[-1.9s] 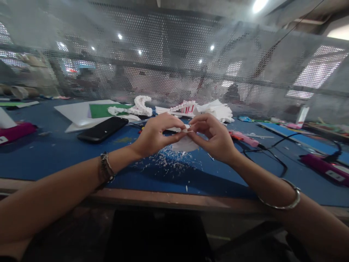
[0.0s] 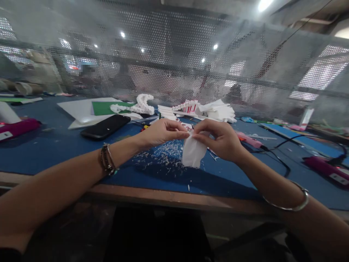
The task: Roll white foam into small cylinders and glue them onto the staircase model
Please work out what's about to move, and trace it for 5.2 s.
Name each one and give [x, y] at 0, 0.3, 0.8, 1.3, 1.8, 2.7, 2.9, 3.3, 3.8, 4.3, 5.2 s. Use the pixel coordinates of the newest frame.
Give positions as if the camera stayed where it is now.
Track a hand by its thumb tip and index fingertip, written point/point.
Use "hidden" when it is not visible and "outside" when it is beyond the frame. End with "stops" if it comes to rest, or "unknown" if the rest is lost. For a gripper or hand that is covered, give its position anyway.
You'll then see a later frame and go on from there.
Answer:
thin white foam piece: [194, 151] [189, 152] [190, 149] [192, 148] [195, 151] [188, 149] [189, 148] [188, 147] [187, 144] stops
left hand: [190, 136]/[188, 139] [189, 135]/[186, 140] [189, 134]/[183, 139] [189, 135]/[183, 140] [190, 138]/[186, 138] [191, 136]/[190, 136] [188, 138]/[190, 136] [188, 135]/[190, 136] [190, 132]/[190, 124] [191, 132]/[190, 130] [193, 131]/[195, 127]
right hand: [193, 135]/[193, 138] [189, 140]/[187, 137] [192, 137]/[186, 134] [191, 134]/[189, 137] [193, 133]/[193, 136] [191, 134]/[192, 136] [190, 135]/[192, 137] [191, 133]/[192, 134] [192, 131]/[193, 131] stops

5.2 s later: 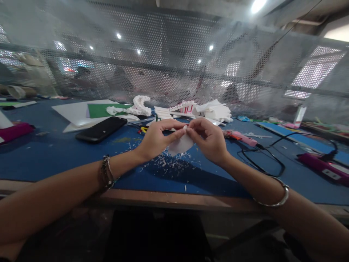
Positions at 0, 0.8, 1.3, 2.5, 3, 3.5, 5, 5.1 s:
thin white foam piece: [182, 143] [179, 147] [183, 147] [183, 147] [182, 142] [182, 142] [184, 135] [185, 134]
left hand: [188, 132]/[190, 128] [185, 132]/[184, 132] [185, 136]/[186, 136] [186, 136]/[189, 134] [184, 133]/[188, 131] [185, 133]/[190, 120] [187, 131]/[193, 127] [189, 133]/[193, 126]
right hand: [187, 130]/[189, 132] [185, 138]/[182, 134] [189, 137]/[185, 137] [186, 133]/[188, 135] [189, 132]/[190, 131] [187, 130]/[189, 129] [190, 130]/[191, 131] [190, 131]/[191, 132]

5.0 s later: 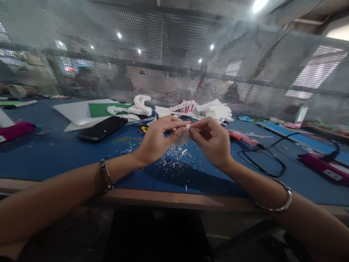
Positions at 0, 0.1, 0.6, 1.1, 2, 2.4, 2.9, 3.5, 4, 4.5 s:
thin white foam piece: [185, 135] [186, 133] [182, 136] [180, 143] [185, 144] [183, 144] [181, 141] [183, 133] [187, 131] [185, 130]
left hand: [187, 130]/[194, 126] [189, 132]/[194, 125] [187, 130]/[189, 129] [186, 131]/[187, 132] [187, 134]/[192, 132] [188, 133]/[190, 131] [186, 132]/[190, 128] [186, 129]/[186, 127] [185, 130]/[193, 126] [186, 133]/[192, 127]
right hand: [190, 130]/[192, 131] [190, 131]/[192, 131] [189, 133]/[189, 130] [188, 135]/[183, 133] [187, 130]/[189, 132] [187, 131]/[190, 133] [189, 130]/[192, 130] [189, 130]/[190, 130] [191, 130]/[193, 131] [190, 132]/[190, 132]

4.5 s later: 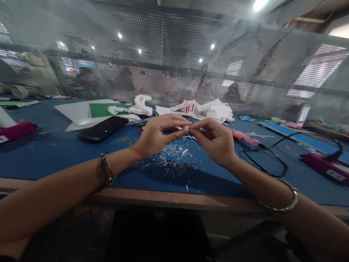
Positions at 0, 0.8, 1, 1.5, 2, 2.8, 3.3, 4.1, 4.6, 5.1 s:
thin white foam piece: [186, 130] [187, 128] [182, 116] [185, 126] [181, 125] stops
pink hot glue gun: [242, 137] [242, 137] [242, 137] [239, 136] [237, 119] [219, 112] [219, 111] [222, 111] stops
left hand: [187, 133]/[192, 127] [185, 131]/[187, 129] [182, 124]/[182, 124] [182, 128]/[184, 127] [179, 127]/[178, 127] [185, 129]/[181, 128] stops
right hand: [190, 132]/[191, 132] [190, 137]/[189, 142] [188, 140]/[188, 145] [243, 119]/[240, 116] [238, 120]/[238, 124] [220, 126]/[227, 114] [223, 125]/[227, 113] [227, 123]/[228, 113] stops

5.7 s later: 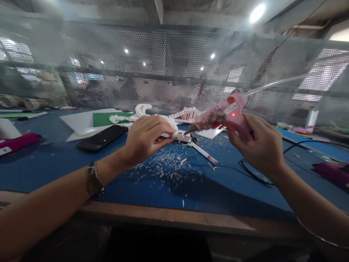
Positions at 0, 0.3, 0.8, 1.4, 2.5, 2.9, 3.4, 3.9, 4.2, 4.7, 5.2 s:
thin white foam piece: [176, 135] [177, 136] [175, 135] [173, 129] [189, 159] [189, 159] [193, 156] [195, 156] [195, 156] [195, 160] [194, 156]
pink hot glue gun: [225, 115] [219, 118] [219, 118] [220, 121] [235, 144] stops
left hand: [176, 136]/[174, 136] [177, 138]/[174, 138] [175, 136]/[173, 136] [174, 132]/[172, 132] [193, 158]/[187, 155] [194, 157]/[187, 155] [195, 159]/[194, 157] [195, 161]/[196, 151] [192, 160]/[193, 156] [192, 163]/[193, 162] [189, 160]/[191, 160]
right hand: [227, 130]/[228, 120] [225, 131]/[225, 121] [224, 131]/[224, 121] [224, 134]/[228, 130] [201, 160]/[206, 164] [202, 159]/[202, 161] [201, 156]/[202, 159] [199, 156]/[199, 159] [198, 156]/[199, 159] [197, 159]/[206, 159] [203, 147]/[210, 150]

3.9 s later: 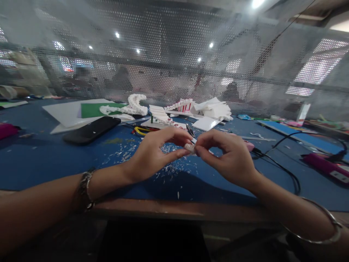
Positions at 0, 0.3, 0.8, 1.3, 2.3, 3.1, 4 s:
left hand: [190, 152]/[192, 142] [188, 151]/[189, 148] [187, 155]/[188, 154] [185, 152]/[187, 152] [185, 148]/[183, 150] [187, 151]/[188, 150] [187, 155]/[187, 154]
right hand: [195, 148]/[195, 151] [194, 148]/[195, 151] [192, 151]/[202, 151] [199, 138]/[206, 141] [194, 148]/[195, 150] [192, 149]/[190, 148] [191, 155]/[190, 153]

